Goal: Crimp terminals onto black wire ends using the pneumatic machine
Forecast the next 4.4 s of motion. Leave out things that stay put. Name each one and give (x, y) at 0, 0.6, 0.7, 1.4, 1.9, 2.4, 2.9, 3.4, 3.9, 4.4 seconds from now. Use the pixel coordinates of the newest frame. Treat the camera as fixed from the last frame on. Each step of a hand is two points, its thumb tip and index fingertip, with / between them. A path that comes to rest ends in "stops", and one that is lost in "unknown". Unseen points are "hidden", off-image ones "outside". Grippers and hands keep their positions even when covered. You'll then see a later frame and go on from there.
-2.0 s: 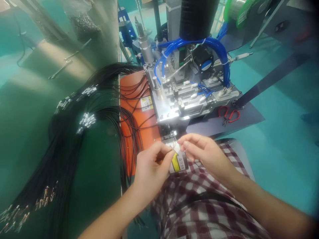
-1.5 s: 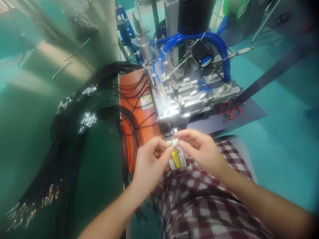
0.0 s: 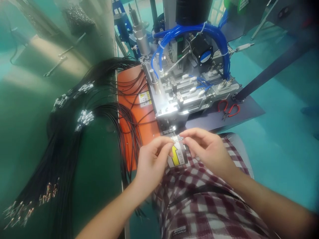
black cable with stripped wire ends: (174, 141) (174, 144) (175, 145) (174, 145) (173, 143) (173, 144) (173, 147) (176, 151) (177, 150) (172, 139)
left hand: (172, 144)/(174, 149) (175, 143)/(175, 144) (176, 145)/(175, 146) (173, 144)/(172, 149) (173, 142)/(172, 149) (172, 142)/(169, 151) (173, 145)/(170, 153) (177, 150)/(174, 156) (178, 150)/(174, 155) (170, 142)/(170, 145)
right hand: (184, 140)/(182, 140) (173, 147)/(180, 155) (174, 148)/(182, 155) (174, 147)/(181, 156) (179, 144)/(180, 146) (175, 143)/(176, 147) (175, 146)/(178, 151) (174, 141)/(182, 153) (176, 141)/(183, 151) (174, 141)/(177, 147)

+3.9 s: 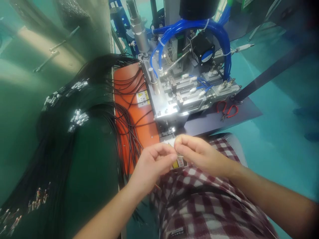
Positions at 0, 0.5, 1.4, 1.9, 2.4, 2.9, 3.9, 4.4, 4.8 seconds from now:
black cable with stripped wire ends: (177, 155) (172, 143) (173, 136) (173, 138) (167, 135) (167, 136) (171, 137) (173, 139) (172, 141)
left hand: (178, 154)/(174, 159) (171, 145)/(170, 148) (176, 135)/(173, 140) (173, 138)/(171, 141) (166, 134)/(165, 143) (166, 134)/(165, 141) (172, 136)/(168, 143) stops
right hand: (176, 145)/(183, 155) (174, 144)/(178, 151) (176, 136)/(178, 141) (178, 137)/(178, 144) (170, 137)/(171, 140) (168, 138)/(171, 141) (174, 137)/(176, 142) (176, 138)/(177, 143) (171, 145)/(176, 151)

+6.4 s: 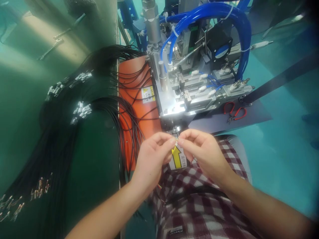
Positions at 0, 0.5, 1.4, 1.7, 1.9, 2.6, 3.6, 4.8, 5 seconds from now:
black cable with stripped wire ends: (176, 141) (177, 140) (176, 140) (177, 141) (178, 140) (179, 132) (178, 128) stops
left hand: (177, 139)/(174, 145) (178, 140)/(174, 147) (180, 140)/(176, 147) (180, 140)/(175, 147) (180, 140)/(175, 147) (180, 135)/(178, 136) (168, 135)/(175, 129) (167, 138)/(174, 129) (167, 137)/(174, 129)
right hand: (177, 141)/(181, 145) (181, 137)/(181, 143) (179, 136)/(182, 145) (185, 132)/(187, 145) (181, 137)/(189, 149) (185, 125)/(189, 135) (182, 125)/(185, 133) stops

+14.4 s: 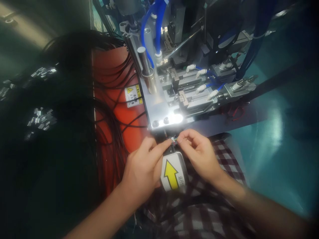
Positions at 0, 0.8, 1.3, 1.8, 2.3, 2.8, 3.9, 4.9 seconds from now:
left hand: (158, 153)/(169, 141) (159, 152)/(168, 140) (159, 152)/(168, 141) (160, 152)/(169, 141) (161, 152)/(169, 141) (161, 151)/(170, 141) (156, 147)/(164, 145) (156, 150)/(158, 148)

